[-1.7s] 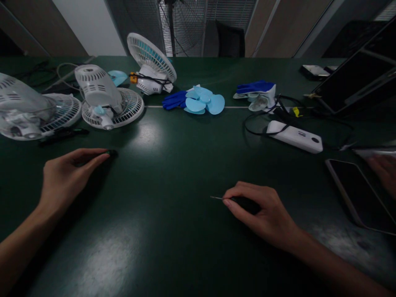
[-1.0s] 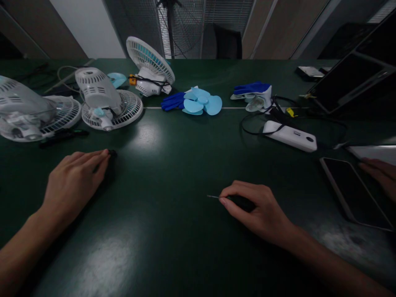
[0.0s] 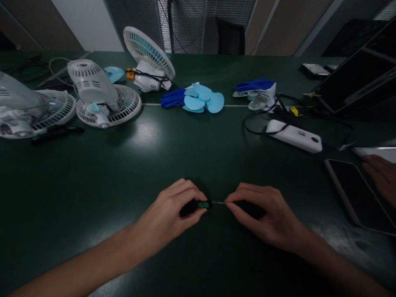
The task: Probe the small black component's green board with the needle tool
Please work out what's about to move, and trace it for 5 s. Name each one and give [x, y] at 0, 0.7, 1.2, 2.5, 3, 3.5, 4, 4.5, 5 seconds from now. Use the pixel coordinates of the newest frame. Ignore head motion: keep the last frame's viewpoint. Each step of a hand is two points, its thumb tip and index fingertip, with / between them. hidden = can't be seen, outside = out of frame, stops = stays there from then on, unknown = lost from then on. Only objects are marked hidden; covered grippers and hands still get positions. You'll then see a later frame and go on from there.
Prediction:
needle tool with black handle: [239, 205] [237, 203] [240, 195] stops
small black plastic component: [204, 205] [206, 206] [115, 161] [104, 157] stops
tiny green circuit board: [203, 205] hidden hidden hidden hidden hidden hidden hidden [101, 153]
left hand: [203, 212]/[208, 205] [203, 214]/[208, 207] [115, 173]/[118, 162] unknown
right hand: [231, 209]/[226, 209] [227, 207]/[221, 206] [230, 196]/[225, 196] stops

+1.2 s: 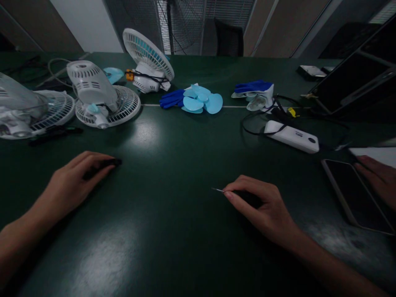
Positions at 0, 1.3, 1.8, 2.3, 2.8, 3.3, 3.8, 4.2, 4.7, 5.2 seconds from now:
needle tool with black handle: [238, 195] [238, 196] [238, 196] [237, 195] [238, 196] [237, 197] [237, 196] [237, 197] [237, 198] [236, 203]
small black plastic component: [115, 162] [104, 158] [104, 158] [104, 158] [104, 158] [104, 158] [105, 155] [104, 155] [104, 155] [197, 200]
right hand: [229, 196]/[224, 196] [228, 197]/[224, 197] [228, 197]/[224, 197] [227, 198]/[223, 198] [227, 197]/[223, 198] [227, 198]/[223, 198] [227, 198]/[223, 198] [227, 199]/[222, 197] [227, 199]/[222, 199] [227, 204]/[222, 204]

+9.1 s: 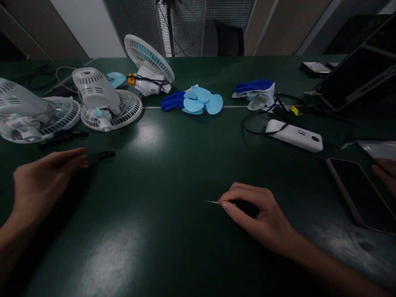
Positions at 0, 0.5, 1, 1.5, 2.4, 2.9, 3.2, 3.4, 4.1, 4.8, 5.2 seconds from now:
needle tool with black handle: [234, 204] [235, 204] [234, 204] [232, 203] [233, 204] [233, 204] [231, 206] [232, 208] [233, 208] [229, 213] [228, 211]
small black plastic component: [106, 154] [106, 154] [106, 154] [106, 154] [108, 156] [108, 157] [192, 211] [198, 211] [199, 209] [197, 210] [161, 193]
right hand: [225, 205]/[220, 208] [224, 205]/[219, 208] [224, 205]/[219, 208] [223, 204]/[218, 208] [223, 206]/[219, 209] [222, 206]/[218, 208] [220, 208]/[216, 210] [222, 210]/[218, 212] [224, 210]/[220, 213] [220, 215]/[214, 217] [220, 212]/[214, 214]

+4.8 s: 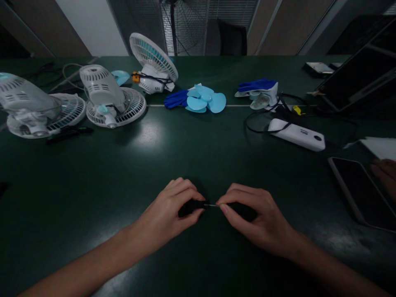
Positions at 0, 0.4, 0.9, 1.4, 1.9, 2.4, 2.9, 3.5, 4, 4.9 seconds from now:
needle tool with black handle: [232, 207] [232, 206] [231, 206] [230, 207] [230, 208] [231, 208] [230, 208] [232, 207] [235, 203] [240, 198]
small black plastic component: [200, 205] [165, 189] [117, 159] [118, 159] [118, 159] [119, 157] [120, 158] [169, 185] [203, 199] [194, 205]
tiny green circuit board: hidden hidden hidden hidden hidden hidden [117, 156] [168, 186] [203, 199] hidden
left hand: [200, 210]/[204, 204] [156, 196]/[166, 186] [114, 168]/[108, 152] [99, 163]/[96, 158] [109, 160]/[110, 151] [118, 163]/[119, 155] [116, 161]/[115, 156] [164, 189]/[169, 184] [201, 207]/[209, 199] [188, 210]/[198, 203]
right hand: [223, 209]/[217, 211] [223, 206]/[218, 208] [222, 209]/[217, 211] [223, 209]/[218, 211] [222, 210]/[217, 212] [223, 210]/[218, 212] [222, 210]/[217, 212] [223, 209]/[218, 210] [228, 203]/[222, 204] [231, 198]/[225, 199]

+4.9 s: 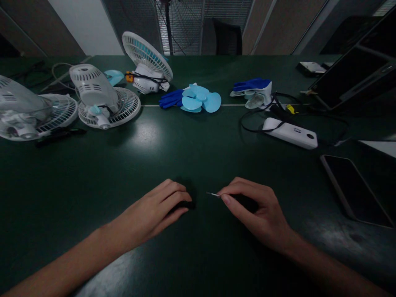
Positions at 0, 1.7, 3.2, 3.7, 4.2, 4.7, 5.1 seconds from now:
small black plastic component: [189, 205] [109, 163] [112, 162] [124, 167] [195, 197] [191, 196] [193, 205]
tiny green circuit board: hidden [93, 157] hidden hidden [197, 197] [204, 200] hidden
left hand: [182, 211]/[193, 203] [93, 165]/[89, 154] [108, 167]/[110, 159] [122, 180]/[128, 166] [192, 204]/[202, 190] [190, 202]/[195, 196] [179, 216]/[193, 210]

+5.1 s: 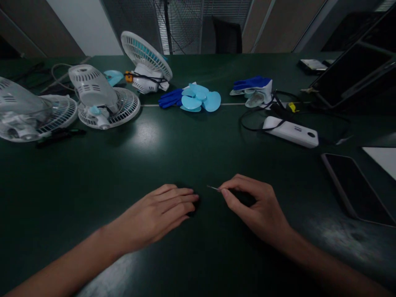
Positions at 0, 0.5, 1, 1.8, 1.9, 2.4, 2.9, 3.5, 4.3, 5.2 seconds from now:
small black plastic component: [193, 205] [103, 152] [103, 152] [103, 152] [103, 152] [106, 153] [104, 154] [104, 154] [105, 153] [198, 212]
tiny green circuit board: hidden hidden hidden hidden hidden hidden hidden [101, 151] [100, 152] [198, 212]
left hand: [180, 215]/[193, 209] [105, 160]/[104, 147] [93, 158]/[96, 150] [100, 157]/[100, 149] [100, 157]/[100, 150] [105, 156]/[106, 150] [96, 154]/[94, 145] [98, 157]/[97, 148] [100, 157]/[98, 150] [191, 217]/[204, 210]

